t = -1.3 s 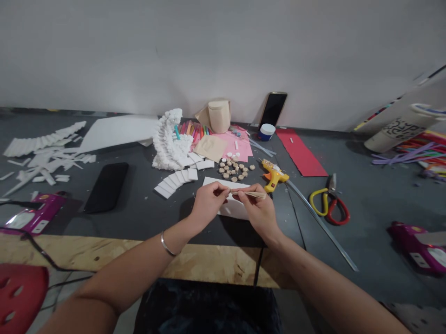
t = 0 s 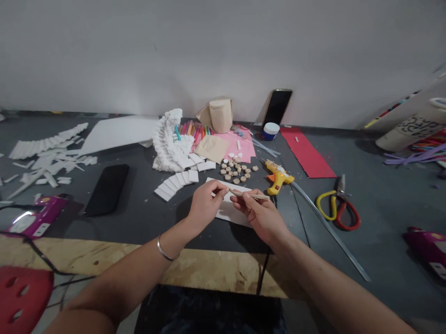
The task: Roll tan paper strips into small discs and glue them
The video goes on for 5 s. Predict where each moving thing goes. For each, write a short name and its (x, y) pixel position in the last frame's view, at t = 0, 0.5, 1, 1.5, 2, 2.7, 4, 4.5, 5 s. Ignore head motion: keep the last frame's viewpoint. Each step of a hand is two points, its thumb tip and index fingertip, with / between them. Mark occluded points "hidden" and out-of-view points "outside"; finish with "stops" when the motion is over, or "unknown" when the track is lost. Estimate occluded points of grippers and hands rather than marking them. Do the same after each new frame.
left hand: (228, 188)/(228, 193) (228, 191)/(231, 193) (232, 193)/(231, 194) (234, 193)/(229, 193) (233, 192)/(227, 194) (233, 194)/(228, 196) (235, 195)/(237, 192) (236, 195)/(236, 196) (238, 196)/(231, 199)

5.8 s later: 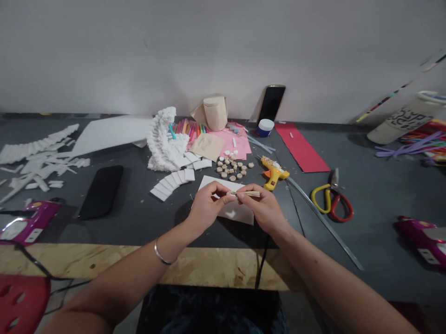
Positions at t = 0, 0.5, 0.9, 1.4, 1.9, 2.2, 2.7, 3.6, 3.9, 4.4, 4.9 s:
tan paper strip: (241, 194) (235, 197) (237, 201) (236, 200) (235, 200) (235, 199) (235, 199) (235, 199) (231, 202) (233, 198) (234, 197)
left hand: (236, 197)/(229, 195) (239, 200)/(228, 198) (240, 205)/(227, 203) (243, 209)/(232, 201) (238, 202)/(237, 202) (238, 201)/(235, 200) (234, 198)/(234, 200) (238, 200)/(235, 199) (230, 204)/(227, 207) (238, 202)/(237, 200) (236, 198)/(234, 198)
right hand: (237, 194)/(238, 195) (236, 198)/(234, 200) (235, 203)/(233, 203) (234, 199)/(239, 203) (236, 199)/(238, 205) (237, 198)/(238, 206) (239, 198)/(243, 205) (237, 197)/(238, 206) (229, 204)/(234, 208) (234, 197)/(236, 207) (237, 199)/(237, 206)

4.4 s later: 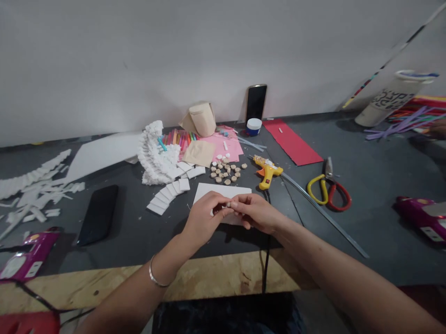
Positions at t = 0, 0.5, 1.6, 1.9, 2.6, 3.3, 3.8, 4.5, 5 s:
tan paper strip: (229, 204) (229, 204) (228, 208) (226, 213) (235, 204) (233, 205) (233, 206) (232, 208) (227, 202)
left hand: (233, 207)/(232, 205) (231, 204)/(229, 204) (233, 210)/(230, 210) (227, 214)/(228, 213) (234, 205)/(235, 202) (232, 205)/(233, 204) (228, 211)/(231, 212) (232, 210)/(235, 210) (228, 203)/(229, 204)
right hand: (228, 204)/(233, 212) (232, 205)/(234, 211) (228, 207)/(233, 219) (224, 208)/(231, 217) (237, 204)/(236, 207) (236, 206)/(239, 209) (231, 207)/(236, 212) (232, 208)/(238, 212) (262, 176)/(265, 186)

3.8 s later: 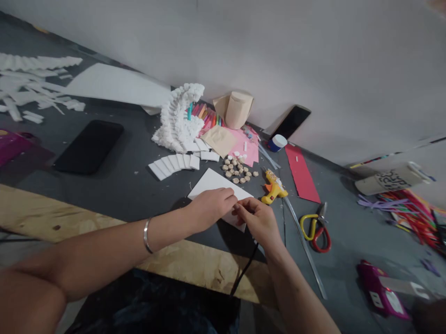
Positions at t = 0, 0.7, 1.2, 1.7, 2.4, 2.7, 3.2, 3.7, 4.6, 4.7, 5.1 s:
tan paper strip: (239, 204) (238, 205) (234, 197) (232, 189) (233, 198) (235, 197) (233, 196) (232, 183) (227, 175) (226, 174) (225, 170)
yellow hot glue gun: (275, 187) (275, 187) (275, 187) (275, 187) (275, 187) (275, 187) (275, 187) (273, 183) (289, 184) (281, 189) (265, 199)
left hand: (229, 206)/(230, 208) (239, 206)/(239, 208) (236, 199)/(235, 200) (232, 192)/(231, 192) (232, 197)/(236, 197) (236, 198)/(240, 194) (235, 198)/(239, 197) (235, 187)/(233, 186) (229, 178)/(224, 179) (228, 176)/(224, 177) (227, 173)/(221, 174)
right hand: (234, 204)/(234, 210) (239, 205)/(239, 211) (277, 189)/(271, 199) (269, 191)/(267, 197) (235, 196)/(233, 200) (238, 198)/(234, 199) (241, 198)/(235, 203) (266, 187)/(269, 195) (272, 192)/(274, 192) (268, 194)/(266, 197) (244, 202)/(244, 200)

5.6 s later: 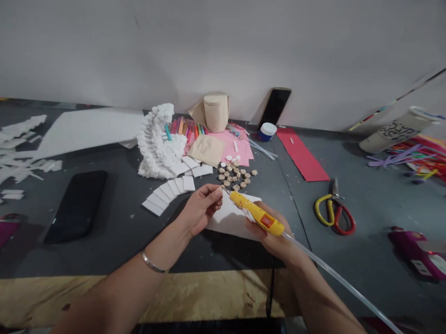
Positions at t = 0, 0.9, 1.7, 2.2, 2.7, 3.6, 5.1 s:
tan paper strip: (222, 187) (222, 188) (222, 190) (222, 191) (224, 196) (230, 201) (238, 220)
yellow hot glue gun: (256, 212) (256, 211) (273, 200) (284, 188) stops
left hand: (224, 191)/(219, 191) (224, 191)/(219, 192) (226, 192)/(221, 194) (226, 194)/(221, 192) (228, 199)/(221, 197) (235, 207)/(225, 203) (247, 228)/(236, 219)
right hand: (245, 220)/(251, 222) (243, 217)/(254, 223) (258, 203)/(254, 206) (291, 181)/(286, 182) (305, 208)/(303, 203) (276, 187)/(281, 176) (274, 189)/(276, 177)

